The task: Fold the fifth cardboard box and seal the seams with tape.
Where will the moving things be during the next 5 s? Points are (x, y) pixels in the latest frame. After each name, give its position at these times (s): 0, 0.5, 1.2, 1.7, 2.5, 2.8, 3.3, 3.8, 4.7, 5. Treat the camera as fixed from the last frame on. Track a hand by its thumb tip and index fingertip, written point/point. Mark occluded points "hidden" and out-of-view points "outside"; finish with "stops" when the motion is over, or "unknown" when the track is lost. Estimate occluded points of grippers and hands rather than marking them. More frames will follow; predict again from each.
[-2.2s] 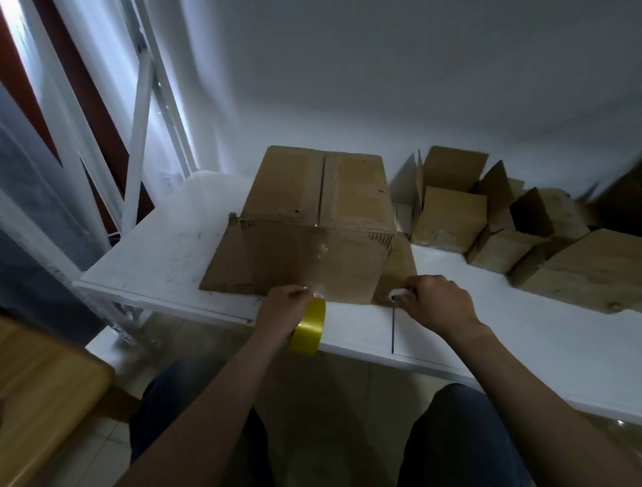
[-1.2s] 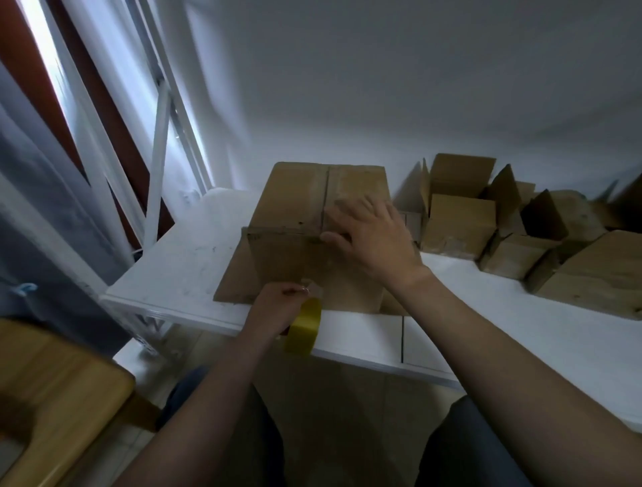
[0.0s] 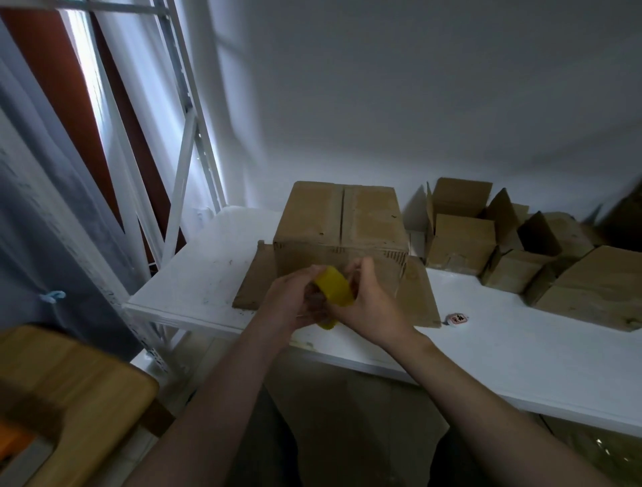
yellow tape roll: (332, 295) (351, 272) (397, 261) (404, 258) (446, 258) (458, 260) (447, 250) (426, 254) (420, 256) (417, 260)
left hand: (323, 268)/(327, 273) (320, 248)/(320, 248) (281, 224)/(283, 225) (266, 212)/(266, 212) (246, 217)/(245, 219) (255, 223)/(254, 225) (252, 227)/(252, 230) (256, 232)/(259, 232) (268, 229)/(266, 228) (255, 242)/(248, 242)
right hand: (322, 304)/(347, 276) (346, 289)/(341, 259) (385, 272)/(372, 247) (389, 265)/(378, 244) (433, 269)/(425, 241) (448, 274)/(438, 244) (436, 264)/(425, 251) (418, 268)/(409, 251) (409, 268)/(401, 251) (406, 271)/(398, 251)

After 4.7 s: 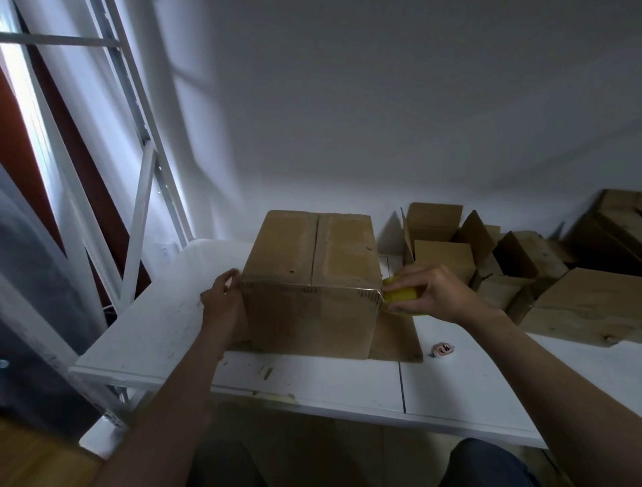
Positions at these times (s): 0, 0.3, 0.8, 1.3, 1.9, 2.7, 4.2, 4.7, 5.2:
large brown cardboard box: (313, 285) (313, 285) (313, 285) (313, 285) (313, 285) (295, 294) (297, 292) (299, 289) (293, 290)
yellow tape roll: (402, 295) (399, 301) (395, 302) (394, 304) (393, 303) (401, 301) (404, 303) (418, 317) (393, 330)
left hand: (237, 272)/(235, 270) (224, 287)/(216, 286) (321, 286)/(322, 263) (373, 308)/(354, 270) (281, 270)/(262, 246) (285, 299)/(268, 255) (367, 292)/(344, 260) (382, 293)/(344, 262) (375, 298)/(343, 263)
right hand: (392, 309)/(382, 290) (389, 313)/(379, 291) (383, 313)/(373, 290) (383, 314)/(373, 290) (382, 315)/(371, 290) (278, 285)/(284, 258) (404, 306)/(407, 278) (407, 319)/(401, 301) (372, 322)/(362, 304)

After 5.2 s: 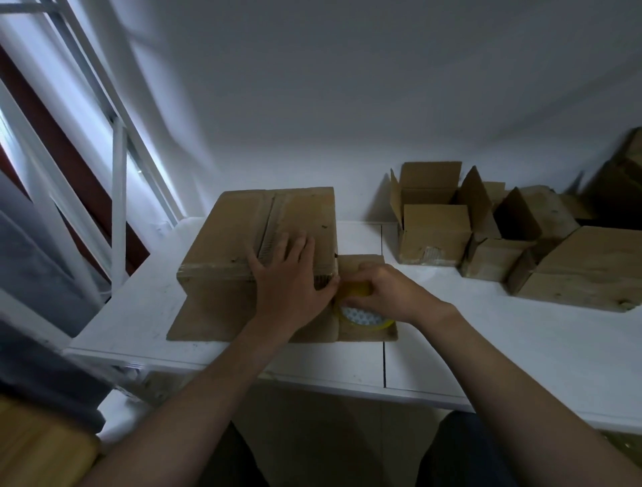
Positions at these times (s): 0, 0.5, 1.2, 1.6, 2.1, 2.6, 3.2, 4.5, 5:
large brown cardboard box: (263, 267) (253, 261) (285, 246) stops
yellow tape roll: (364, 306) (304, 322) (282, 314) (281, 316) (294, 318) (298, 319) (294, 319) (291, 335) (291, 350)
small pink and white cutter: (427, 322) (427, 322) (427, 322) (427, 322) (426, 325) (426, 327) (372, 288) (259, 300) (329, 286)
left hand: (340, 273)/(311, 236) (278, 282)/(274, 251) (262, 272)/(272, 246) (240, 279)/(234, 272) (283, 298)/(267, 293) (288, 293)/(272, 287) (281, 292)/(273, 289) (278, 300)/(270, 296) (286, 314)/(273, 312)
right hand: (341, 299)/(331, 280) (301, 325)/(281, 294) (272, 335)/(273, 289) (271, 341)/(274, 288) (389, 312)/(374, 304) (430, 335)/(431, 325) (365, 286)/(364, 285) (267, 300)/(255, 295) (340, 288)/(328, 282)

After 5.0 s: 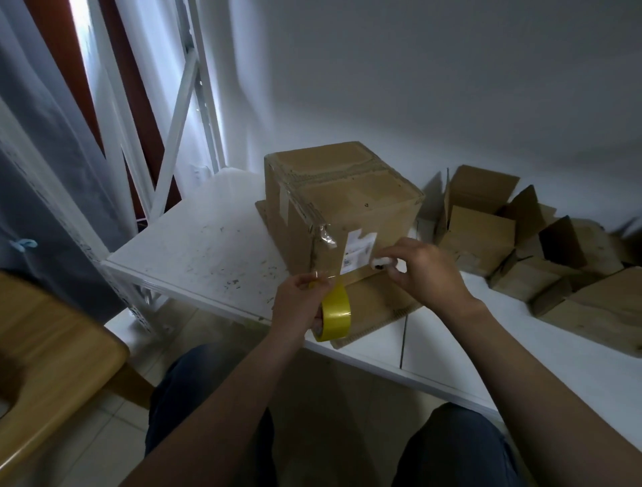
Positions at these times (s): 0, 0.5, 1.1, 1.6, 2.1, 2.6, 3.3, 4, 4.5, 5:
large brown cardboard box: (339, 216) (339, 216) (339, 216) (339, 213) (339, 212) (339, 214) (332, 217) (263, 208) (266, 206) (298, 211)
yellow tape roll: (331, 311) (319, 311) (289, 271) (285, 264) (279, 264) (278, 268) (298, 259) (236, 194) stops
small pink and white cutter: (382, 262) (414, 306) hidden hidden hidden (436, 317) stops
left hand: (334, 278)/(320, 273) (327, 283)/(309, 267) (295, 245)/(282, 232) (289, 243)/(278, 230) (283, 241)/(271, 229) (283, 243)/(271, 230) (297, 235)/(278, 223) (252, 181)/(236, 171) (300, 202)/(253, 164) (277, 223)/(251, 167)
right hand: (389, 267)/(379, 258) (424, 294)/(427, 278) (329, 208)/(321, 200) (320, 248)/(321, 200) (307, 232)/(319, 201) (306, 228)/(320, 203) (380, 194)/(393, 183) (319, 196)/(308, 194) (334, 177)/(317, 157) (358, 208)/(345, 181)

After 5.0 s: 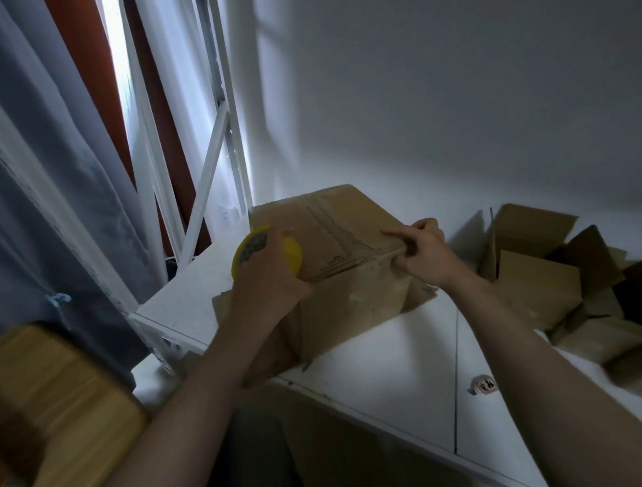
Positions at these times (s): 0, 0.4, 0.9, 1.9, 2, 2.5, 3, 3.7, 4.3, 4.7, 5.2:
large brown cardboard box: (331, 266) (344, 282) (374, 279) stops
yellow tape roll: (265, 256) (250, 261) (303, 259) (475, 364) (489, 367) (542, 405) (574, 385) (580, 360) (516, 327) (496, 316) (496, 320)
left hand: (310, 287)/(282, 226) (282, 275)/(278, 229) (335, 273)/(324, 227) (388, 260)/(377, 246) (381, 257)/(386, 253) (350, 254)/(352, 254) (286, 243)/(284, 242) (286, 252)/(282, 250) (290, 250)/(289, 250) (295, 249)/(298, 247) (402, 270)/(406, 247)
right hand: (397, 263)/(381, 232) (399, 299)/(405, 274) (431, 301)/(429, 274) (419, 332)/(425, 276) (427, 330)/(429, 275) (447, 337)/(448, 287) (484, 348)/(474, 314) (509, 341)/(503, 305) (472, 322)/(464, 296) (462, 319)/(458, 294) (462, 318)/(455, 292)

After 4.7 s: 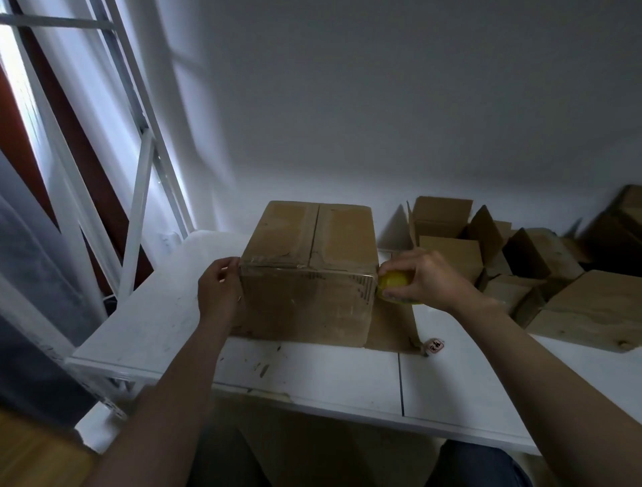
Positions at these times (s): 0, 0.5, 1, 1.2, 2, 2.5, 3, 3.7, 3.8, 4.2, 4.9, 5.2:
large brown cardboard box: (309, 273) (309, 273) (309, 273) (309, 273) (306, 278) (303, 290) (301, 290) (300, 290) (302, 289) (302, 285) stops
yellow tape roll: (397, 283) (397, 286) (402, 283) (403, 284) (402, 293) (395, 315) (395, 315) (395, 315) (395, 315) (419, 306) (439, 325) (431, 325)
left hand: (233, 259)/(236, 258) (327, 261)/(329, 241) (389, 293)/(369, 254) (359, 273)/(333, 238) (269, 247)/(247, 237) (304, 287)/(270, 247) (275, 291)/(228, 259) (312, 280)/(287, 252) (345, 276)/(321, 252) (366, 292)/(350, 265) (371, 289)/(355, 260) (391, 292)/(353, 261)
right hand: (385, 295)/(378, 275) (384, 294)/(376, 274) (383, 294)/(377, 277) (385, 294)/(377, 274) (385, 302)/(379, 280) (334, 266)/(334, 266) (290, 301)/(296, 256) (337, 279)/(347, 243) (364, 281)/(370, 254) (402, 302)/(409, 277) (398, 317)/(399, 290) (386, 311)/(386, 298)

